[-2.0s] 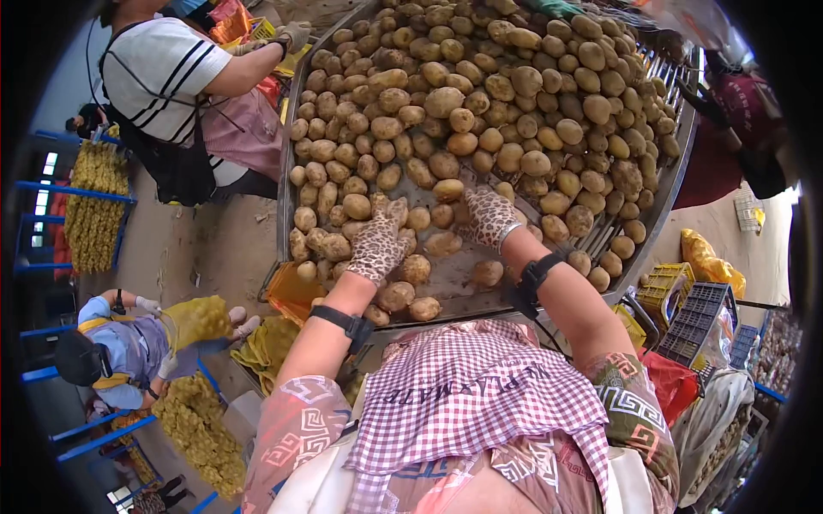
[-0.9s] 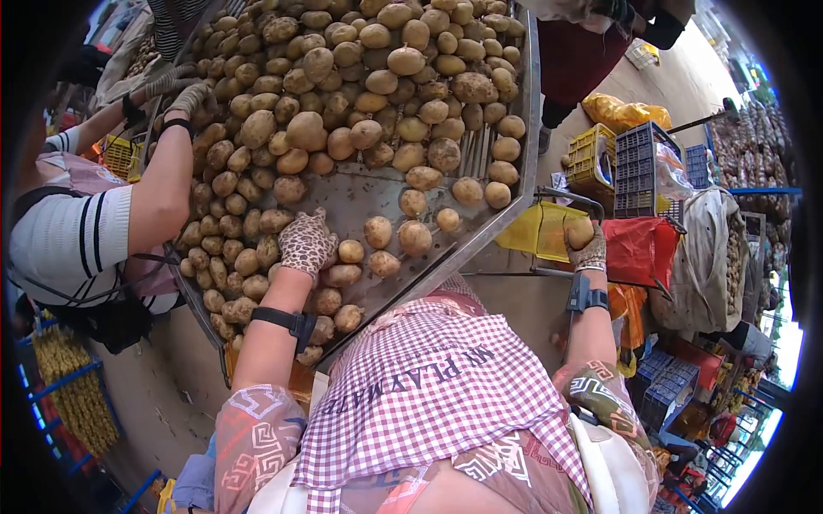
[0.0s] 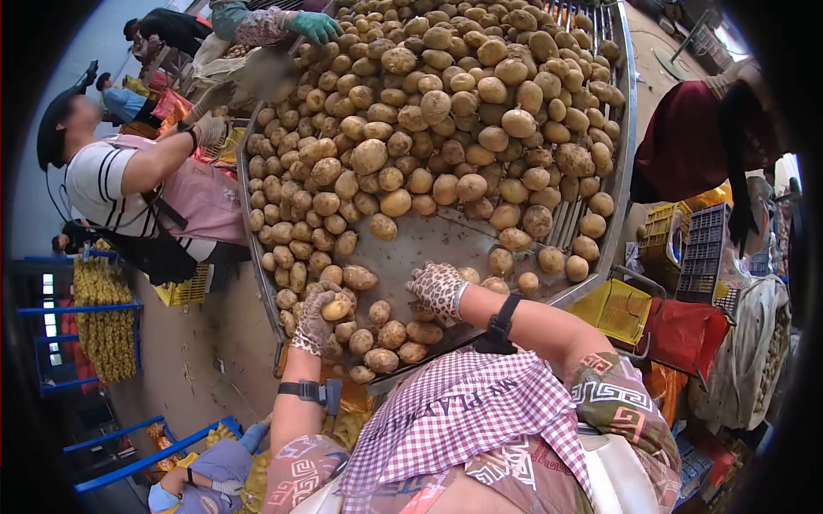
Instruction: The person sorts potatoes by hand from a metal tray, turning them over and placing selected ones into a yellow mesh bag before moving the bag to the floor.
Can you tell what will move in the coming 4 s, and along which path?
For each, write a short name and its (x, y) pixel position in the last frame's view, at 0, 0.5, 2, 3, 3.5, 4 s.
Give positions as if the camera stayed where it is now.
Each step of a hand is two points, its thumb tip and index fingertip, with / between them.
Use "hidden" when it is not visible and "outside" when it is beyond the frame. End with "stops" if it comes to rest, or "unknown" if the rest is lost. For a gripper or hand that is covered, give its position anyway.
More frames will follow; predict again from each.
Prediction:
pair of potatoes: hidden hidden hidden hidden (419, 313) (471, 303)
left hand: (337, 292)/(342, 292) (408, 208)/(406, 193) (445, 300)/(440, 268) (408, 318)/(403, 301) (412, 313)/(401, 288) (455, 297)/(449, 264)
right hand: (429, 306)/(415, 287) (435, 303)/(422, 285) (657, 315)/(639, 304) (436, 316)/(423, 283) (422, 311)/(410, 316) (481, 289)/(454, 288)

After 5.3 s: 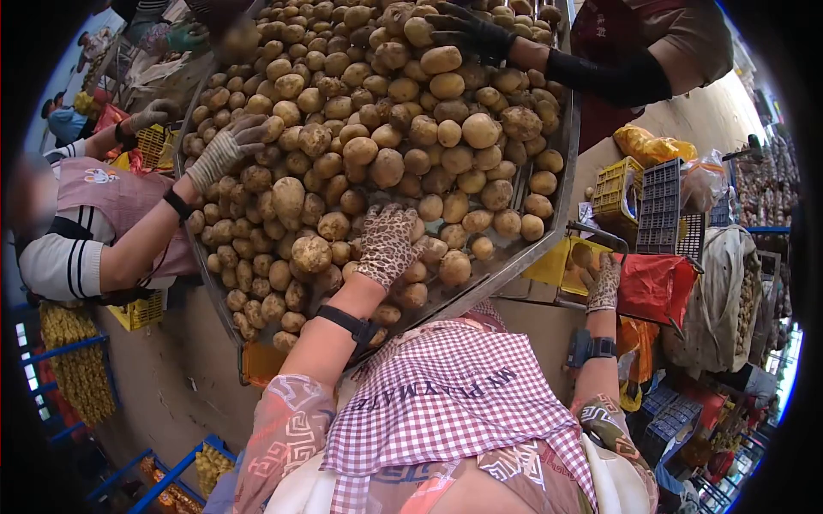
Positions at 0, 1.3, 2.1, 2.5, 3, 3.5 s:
pair of potatoes: hidden (442, 249) (541, 254) (588, 265) hidden hidden
large oval potato: hidden hidden (507, 194) (566, 216) (596, 250) hidden
left hand: (421, 239)/(410, 212) (424, 272)/(402, 240) (505, 193)/(506, 182) (568, 187)/(574, 201) (590, 248)/(588, 243) (419, 280)/(409, 254)
right hand: (599, 249)/(598, 246) (444, 224)/(424, 225) (548, 239)/(529, 215) (598, 258)/(587, 240) (602, 276)/(592, 270) (467, 140)/(469, 114)

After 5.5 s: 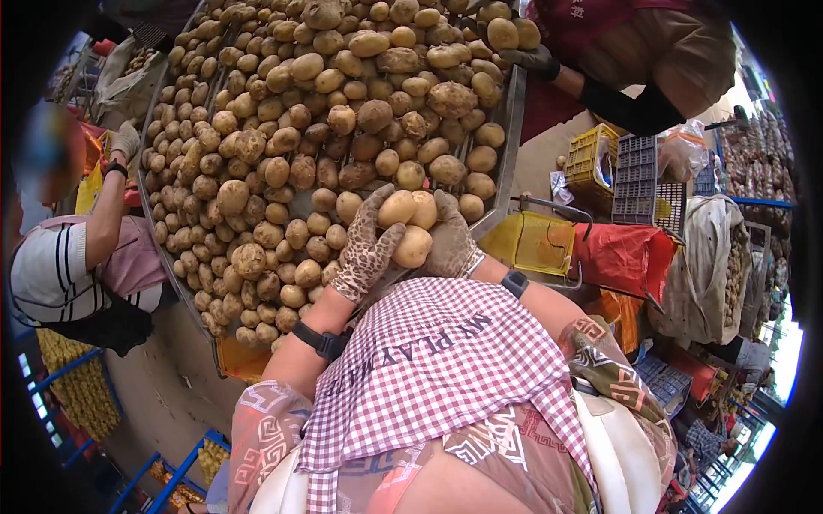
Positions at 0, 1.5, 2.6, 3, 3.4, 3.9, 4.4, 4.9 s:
oblong potato: hidden hidden (402, 222) (413, 225) (411, 234) (418, 228) (395, 239) (395, 239)
handful of small potatoes: hidden hidden hidden hidden hidden hidden (277, 280) (293, 312)
left hand: (399, 227)/(386, 190) (283, 288)/(280, 278) (245, 173)/(229, 158) (248, 226)/(237, 214) (283, 218)/(274, 192) (316, 184)/(318, 155) (249, 295)/(267, 262) (271, 321)/(289, 282)
right hand: (438, 189)/(395, 198) (345, 229)/(327, 204) (389, 202)/(380, 206) (400, 227)/(391, 209) (405, 212)/(391, 214) (417, 205)/(401, 208) (415, 184)/(422, 156) (408, 191)/(402, 171)

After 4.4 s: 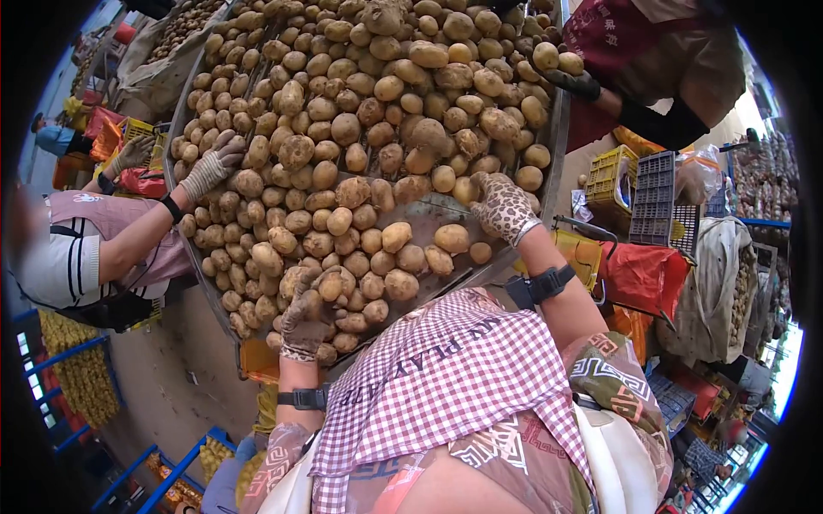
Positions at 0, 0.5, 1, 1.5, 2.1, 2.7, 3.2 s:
handful of small potatoes: (331, 287) (344, 320) (370, 332) (453, 325) (586, 326) (678, 299) (603, 327)
pair of yellow potatoes: hidden (476, 214) (555, 290) (581, 280) hidden hidden hidden
left hand: (301, 301)/(319, 267) (322, 328)/(341, 289) (352, 326)/(376, 299) (448, 316)/(459, 294) (590, 340)/(598, 312) (485, 328)/(482, 313) (498, 311)/(492, 302)
right hand: (471, 200)/(479, 173) (476, 208)/(464, 187) (570, 289)/(558, 262) (597, 277)/(581, 265) (602, 314)/(594, 309) (691, 310)/(693, 293) (616, 314)/(613, 324)

